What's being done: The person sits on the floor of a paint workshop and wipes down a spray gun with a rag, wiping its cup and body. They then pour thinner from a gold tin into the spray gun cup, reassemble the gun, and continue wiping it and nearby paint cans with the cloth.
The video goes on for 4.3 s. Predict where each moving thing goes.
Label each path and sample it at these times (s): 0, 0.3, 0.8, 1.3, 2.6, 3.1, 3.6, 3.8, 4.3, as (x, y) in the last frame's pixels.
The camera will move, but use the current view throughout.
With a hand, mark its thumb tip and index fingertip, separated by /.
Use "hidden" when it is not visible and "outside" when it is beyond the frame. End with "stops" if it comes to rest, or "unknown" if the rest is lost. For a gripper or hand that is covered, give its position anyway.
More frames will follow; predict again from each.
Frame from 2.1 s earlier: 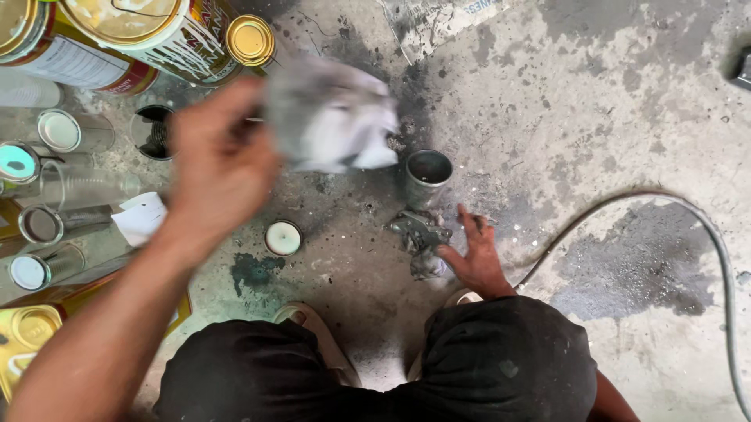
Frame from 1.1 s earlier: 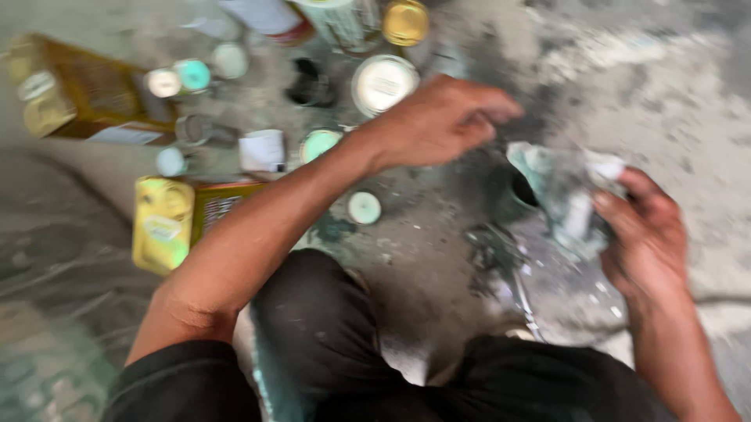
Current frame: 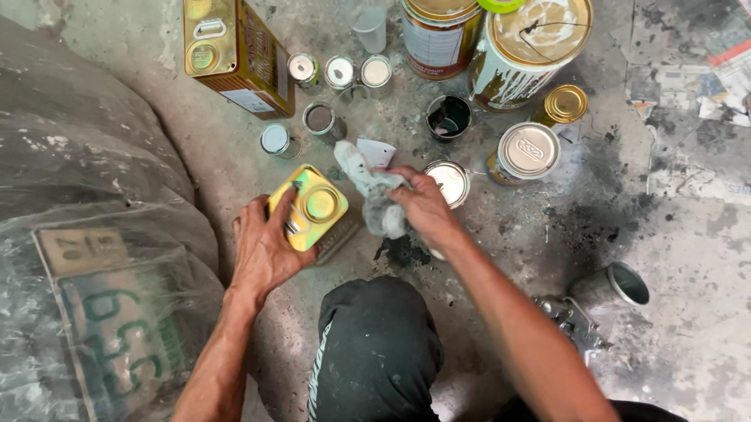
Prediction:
grey-white stained rag: (375, 193) (374, 203) (386, 220) (384, 225) (611, 293) (606, 290) (608, 311) (591, 313) (618, 337)
gold rectangular thinner tin: (315, 213) (341, 250) (351, 270) (340, 271) (364, 262) stops
metal spray gun with cup: (593, 307) (593, 307) (593, 307) (593, 307) (593, 307) (593, 307) (604, 334) (602, 336) (606, 343)
left hand: (313, 246)/(291, 187) (325, 289)/(335, 222) (332, 299)/(360, 239) (322, 302)/(353, 240) (344, 239)/(328, 195) (562, 301)/(558, 256) (598, 338)/(595, 282) (600, 342)/(599, 288) (613, 359)/(620, 304)
right hand: (389, 191)/(377, 173) (386, 204)/(374, 191) (403, 212)/(395, 207) (400, 214)/(392, 208) (623, 273)/(617, 270) (616, 306)/(614, 290) (620, 328)/(617, 314) (606, 322)/(600, 321) (623, 351)/(614, 344)

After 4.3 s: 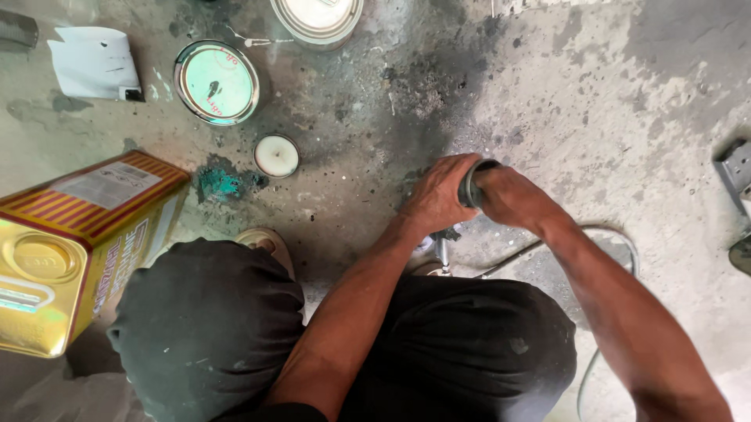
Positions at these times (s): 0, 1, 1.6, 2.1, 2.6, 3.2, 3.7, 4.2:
grey-white stained rag: (479, 184) (515, 181) (489, 177) (485, 182) (474, 175) (479, 177) (474, 176) (465, 173)
left hand: (474, 209)/(476, 153) (477, 211)/(470, 151) (474, 210)/(464, 146) (474, 203)/(461, 143) (468, 205)/(458, 143) (470, 204)/(461, 143) (468, 202)/(457, 143) (468, 193)/(455, 140)
right hand: (483, 197)/(476, 192) (517, 195)/(508, 178) (504, 172)/(504, 159) (504, 174)/(504, 168) (478, 187)/(473, 185) (477, 188)/(471, 184) (480, 185)/(469, 180) (460, 201)/(461, 192)

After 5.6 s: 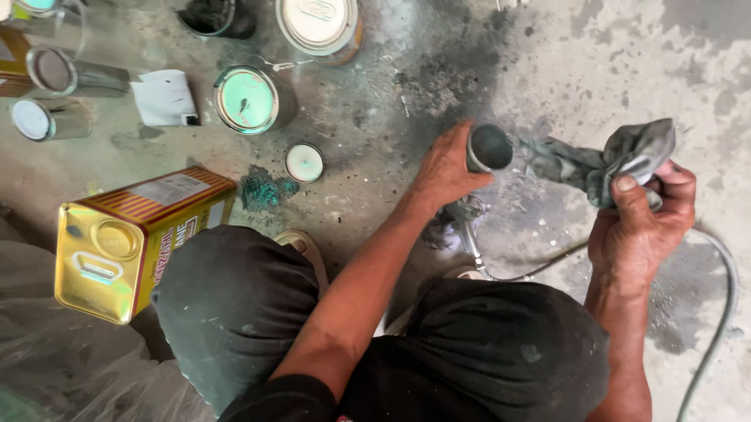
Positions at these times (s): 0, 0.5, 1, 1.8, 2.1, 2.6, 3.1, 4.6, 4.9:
grey-white stained rag: (616, 162) (663, 127) (538, 84) (496, 89) (458, 126) (494, 101) (431, 162) (515, 105) (571, 85)
metal spray gun with cup: (475, 185) (475, 231) stops
left hand: (491, 175)/(468, 116) (415, 75)/(496, 60) (449, 87)/(527, 91) (422, 89)/(507, 84) (402, 64)/(484, 48) (471, 99)/(524, 97) (372, 67)/(443, 46) (479, 84)/(525, 78) (522, 130)/(536, 92)
right hand: (620, 180)/(651, 173) (642, 169)/(674, 148) (527, 97)/(543, 71) (510, 105)/(515, 85) (471, 146)/(477, 120) (501, 101)/(503, 91) (444, 177)/(447, 153) (508, 120)/(516, 103) (566, 88)/(563, 75)

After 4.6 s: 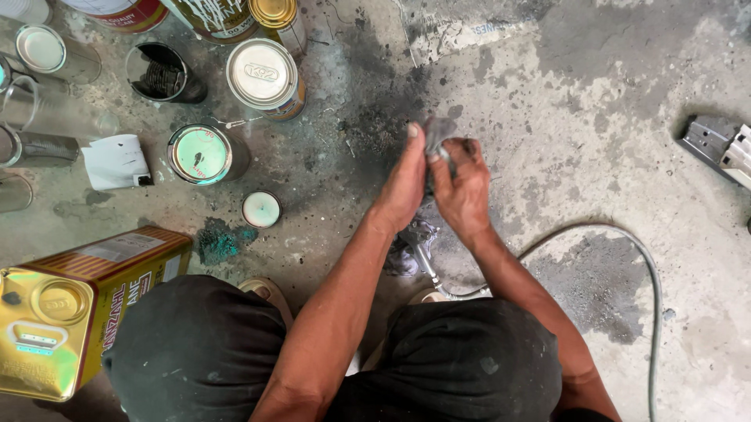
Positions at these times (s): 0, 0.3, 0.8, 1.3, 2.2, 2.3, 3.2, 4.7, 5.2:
grey-white stained rag: (438, 141) (478, 121) (462, 122) (415, 163) (444, 138) (445, 143) (487, 119) (493, 125) (496, 126)
left hand: (404, 125)/(443, 120) (446, 159)/(454, 130) (427, 173)/(453, 141) (433, 194)/(452, 172) (437, 188)/(439, 176) (438, 188)/(440, 174) (443, 169)/(440, 163) (491, 128)/(491, 118) (487, 135)/(484, 128)
right hand: (435, 153)/(439, 139) (474, 124)/(470, 114) (466, 131)/(464, 113) (426, 180)/(420, 169) (462, 158)/(456, 162) (460, 163)/(453, 162) (489, 149)/(485, 128) (467, 178)/(460, 150) (482, 185)/(460, 165)

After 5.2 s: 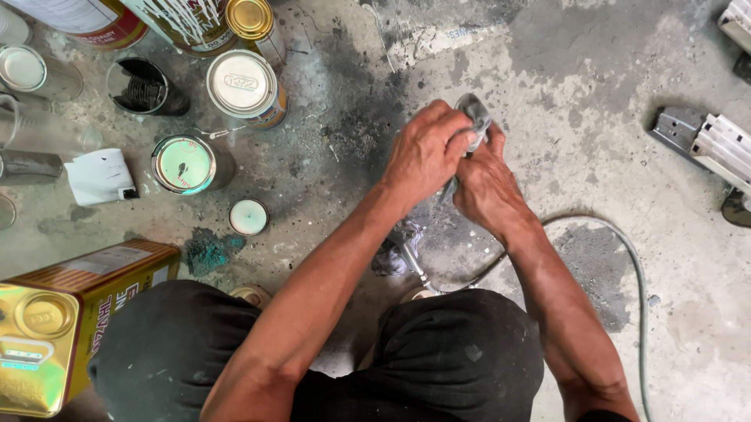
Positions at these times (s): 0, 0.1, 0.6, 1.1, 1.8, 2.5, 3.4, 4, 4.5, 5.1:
grey-white stained rag: (472, 123) (453, 113) (474, 112) (458, 116) (464, 101) (455, 107) (493, 128) (457, 172) (374, 157) (411, 131)
round whitish spray cup lid: (248, 217) (248, 217) (248, 217) (248, 217) (248, 217) (248, 217) (252, 215) (254, 214) (341, 149) (383, 167)
left hand: (463, 132)/(460, 126) (452, 114)/(451, 110) (479, 141)/(485, 127) (458, 126)/(459, 122) (469, 120)/(471, 110) (448, 102)/(455, 98) (409, 139)/(403, 117) (260, 238)/(268, 196) (347, 183)/(348, 102) (376, 204)/(393, 112)
right hand: (463, 181)/(441, 163) (464, 190)/(434, 175) (563, 126)/(489, 86) (541, 139)/(468, 95) (443, 162)/(453, 122) (446, 150)/(466, 121) (501, 141)/(490, 127) (458, 180)/(458, 165) (399, 177)/(376, 125) (398, 142)/(396, 128)

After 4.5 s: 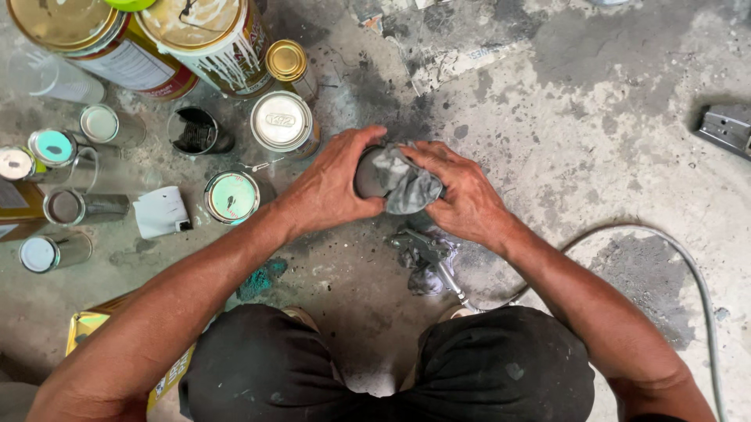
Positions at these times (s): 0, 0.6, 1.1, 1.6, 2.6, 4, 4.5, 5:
grey-white stained rag: (406, 181) (439, 152) (420, 185) (448, 158) (414, 173) (447, 148) (429, 183) (411, 202)
round whitish spray cup lid: (375, 176) (419, 192) (391, 177) (415, 187) (402, 163) (401, 164) (380, 153) (387, 159)
left hand: (381, 206)/(379, 131) (410, 224)/(423, 138) (402, 203)/(390, 121) (411, 213)/(427, 125) (400, 193)/(399, 120) (394, 190)/(393, 111) (366, 142)/(380, 119) (385, 151)/(388, 133)
right hand: (431, 197)/(406, 151) (427, 164)/(425, 151) (416, 199)/(416, 170) (431, 169)/(432, 149) (415, 187)/(402, 143) (441, 158)/(437, 131) (414, 199)/(414, 165) (412, 211)/(409, 179)

